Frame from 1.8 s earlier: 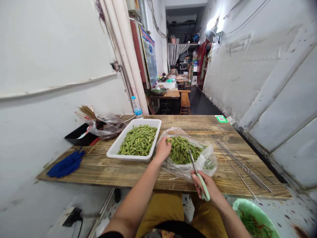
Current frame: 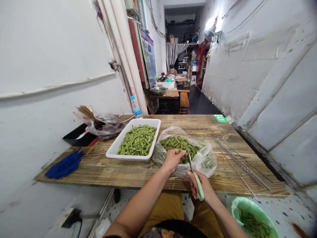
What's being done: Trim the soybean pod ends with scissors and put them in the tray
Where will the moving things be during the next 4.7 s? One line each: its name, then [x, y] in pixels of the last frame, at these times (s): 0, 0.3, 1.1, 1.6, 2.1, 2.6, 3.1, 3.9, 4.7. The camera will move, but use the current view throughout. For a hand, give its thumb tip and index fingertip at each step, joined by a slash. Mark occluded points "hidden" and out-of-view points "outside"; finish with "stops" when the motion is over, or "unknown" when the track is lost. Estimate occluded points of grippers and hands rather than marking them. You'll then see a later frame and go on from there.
left hand: [186, 150]/[185, 155] [186, 154]/[187, 159] [179, 146]/[180, 147] [177, 142]/[180, 142] [185, 150]/[184, 152] [189, 156]/[186, 159] [188, 150]/[182, 152] [153, 133]/[150, 127] [183, 150]/[183, 152]
right hand: [186, 172]/[188, 176] [190, 171]/[189, 174] [192, 174]/[190, 175] [195, 173]/[192, 176] [190, 170]/[189, 170] [189, 172]/[192, 177] [192, 169]/[191, 180] [193, 170]/[193, 177] [187, 172]/[188, 173]

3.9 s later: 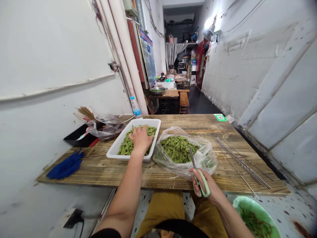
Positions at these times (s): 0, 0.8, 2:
left hand: [153, 133]/[150, 127] [183, 149]/[184, 152] [186, 149]/[183, 149]
right hand: [193, 170]/[194, 177] [188, 171]/[188, 172] [189, 168]/[188, 175]

